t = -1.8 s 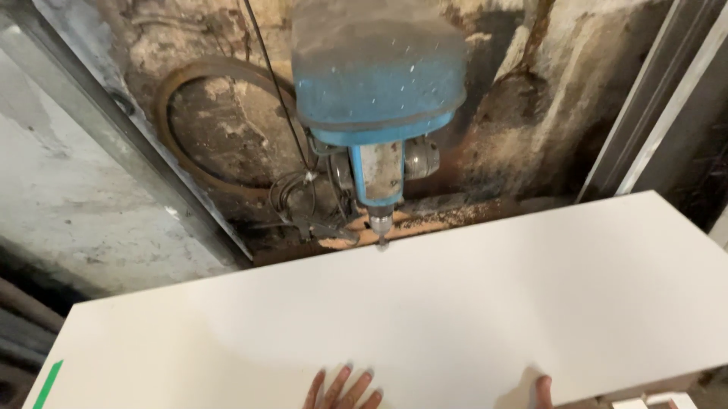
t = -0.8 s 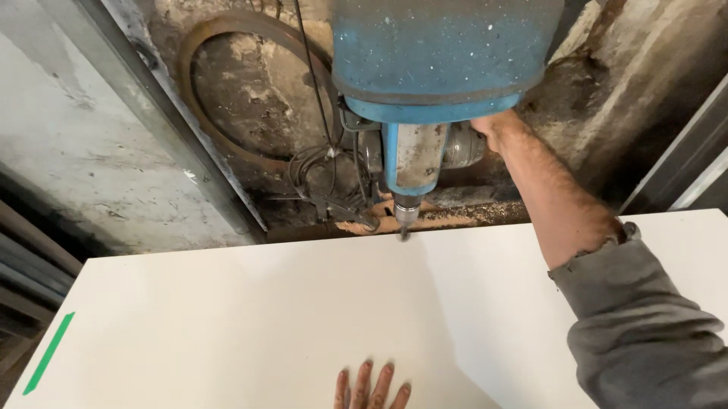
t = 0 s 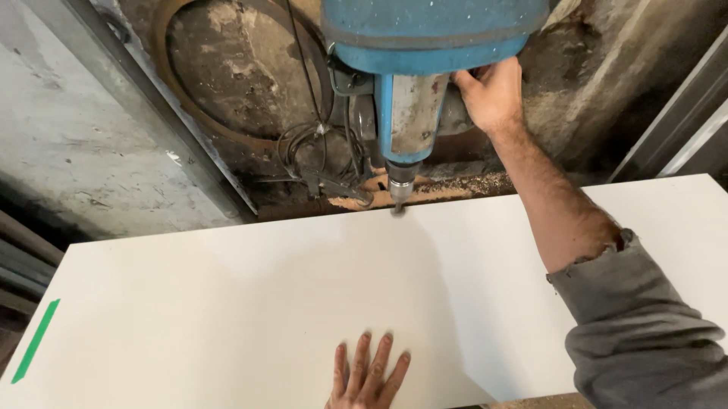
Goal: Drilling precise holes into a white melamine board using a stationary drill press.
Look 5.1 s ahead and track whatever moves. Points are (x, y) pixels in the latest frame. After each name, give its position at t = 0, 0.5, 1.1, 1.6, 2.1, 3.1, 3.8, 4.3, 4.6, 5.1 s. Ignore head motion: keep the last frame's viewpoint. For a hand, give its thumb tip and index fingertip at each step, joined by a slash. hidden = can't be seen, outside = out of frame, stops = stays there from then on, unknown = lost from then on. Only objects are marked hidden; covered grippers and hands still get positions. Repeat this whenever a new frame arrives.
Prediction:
white melamine board: (392, 304) (389, 305) (387, 306) (390, 307) (390, 307) (390, 307) (386, 310) (378, 309) (392, 310) (409, 315)
drill press feed lever: (478, 74) (475, 75) (480, 76) (482, 79) (485, 79) (487, 84) (494, 96) (487, 92) (527, 63) (526, 53)
left hand: (372, 368)/(402, 351) (372, 380)/(402, 353) (369, 377)/(400, 354) (381, 383)/(403, 357) (411, 407)/(404, 358) (380, 381)/(398, 353) (426, 401)/(414, 331) outside/(411, 331) outside/(411, 326) outside/(419, 335)
right hand: (455, 69)/(462, 52) (456, 68)/(469, 52) (458, 67)/(472, 52) (460, 71)/(486, 44) (460, 73)/(497, 40) (534, 27)/(513, 25) outside (582, 4)/outside outside outside/(559, 0)

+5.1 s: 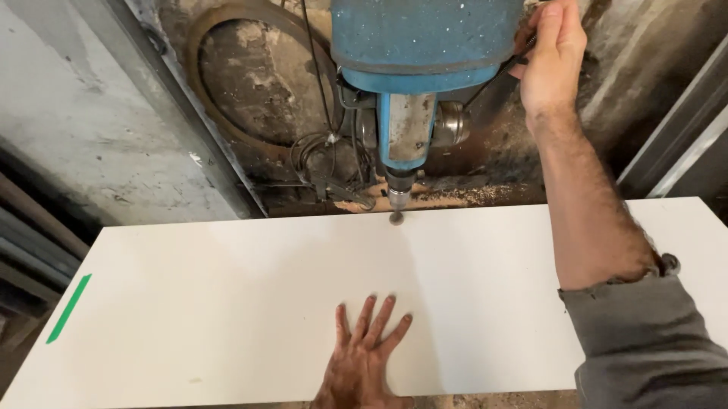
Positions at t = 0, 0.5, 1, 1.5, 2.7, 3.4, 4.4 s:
drill press feed lever: (506, 68) (509, 79) (510, 80) (511, 80) (511, 90) (513, 98) (516, 106)
left hand: (413, 405)/(404, 320) (408, 401)/(398, 325) (403, 373)/(402, 322) (399, 375)/(402, 323) (410, 383)/(400, 324) (411, 376)/(402, 322) (405, 367)/(404, 322)
right hand: (554, 8)/(533, 26) (551, 21)/(533, 36) (553, 27)/(534, 42) (554, 30)/(534, 43) (559, 44)/(540, 55) (560, 59)/(540, 69) (562, 71)/(544, 81)

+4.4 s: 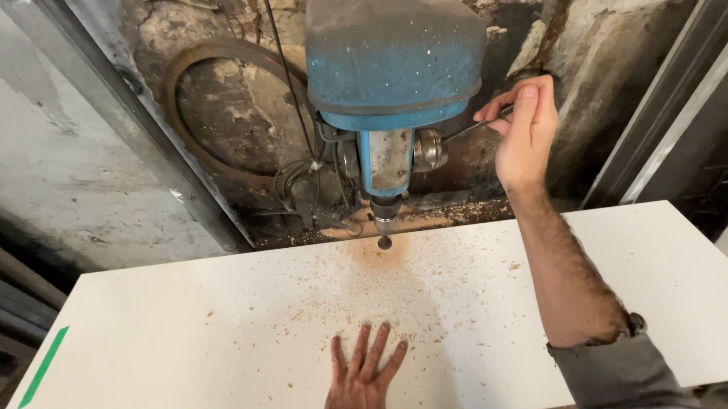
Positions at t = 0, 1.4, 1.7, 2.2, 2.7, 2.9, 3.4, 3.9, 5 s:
drill press feed lever: (488, 119) (483, 137) (485, 139) (486, 141) (486, 143) (485, 144) (485, 145) (485, 146) (488, 150)
right hand: (528, 84)/(512, 94) (534, 118)/(516, 123) (535, 121)/(516, 127) (530, 126)/(511, 132) (530, 131)/(510, 136) (530, 132)/(510, 137) (529, 135)/(510, 139) (530, 138)/(511, 143) (531, 144)/(513, 147)

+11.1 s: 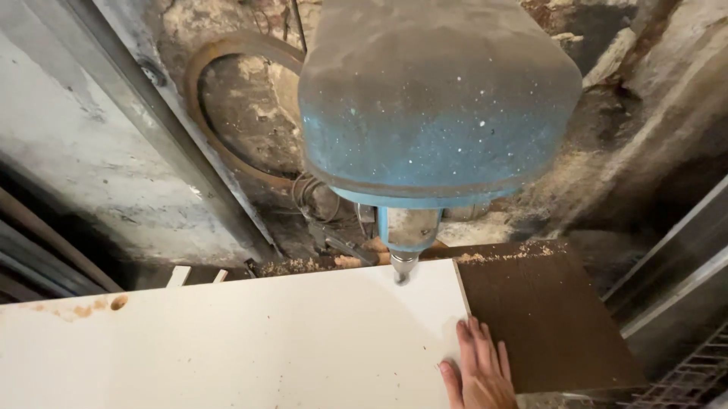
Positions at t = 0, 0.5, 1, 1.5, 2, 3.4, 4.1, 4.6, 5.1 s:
white melamine board: (216, 347) (217, 370) (217, 359) (211, 352) (213, 347) (201, 362) (197, 366) (196, 371) (205, 354)
right hand: (446, 360)/(466, 321) (446, 349)/(459, 309) (452, 345)/(459, 309) (441, 267)/(443, 251) (432, 256)/(437, 233) (434, 262)/(438, 242) (459, 288)/(469, 271) unknown

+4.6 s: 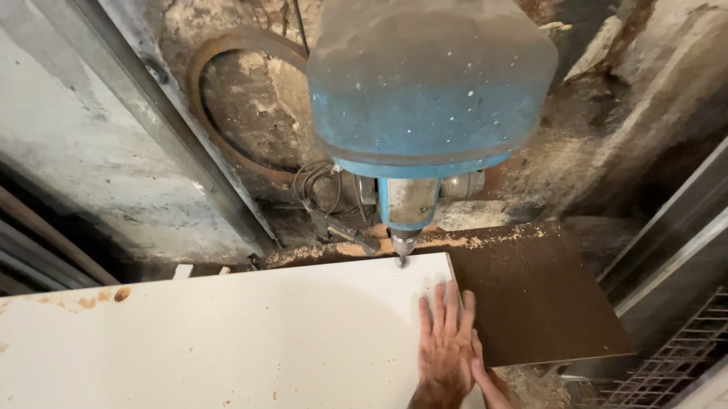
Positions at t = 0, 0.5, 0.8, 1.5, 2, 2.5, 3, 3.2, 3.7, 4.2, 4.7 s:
white melamine board: (210, 343) (217, 330) (217, 336) (214, 347) (215, 356) stops
drill press feed lever: hidden hidden hidden hidden hidden hidden (487, 146) (488, 145) (493, 144) (522, 134) (492, 143)
left hand: (474, 346)/(459, 293) (496, 353)/(498, 313) (487, 349)/(497, 308) (488, 354)/(499, 309) (488, 353)/(499, 309) (488, 352)/(499, 308) (489, 350)/(499, 305) (491, 350)/(500, 305) (490, 349)/(500, 305) (492, 351)/(500, 307) (488, 345)/(499, 304)

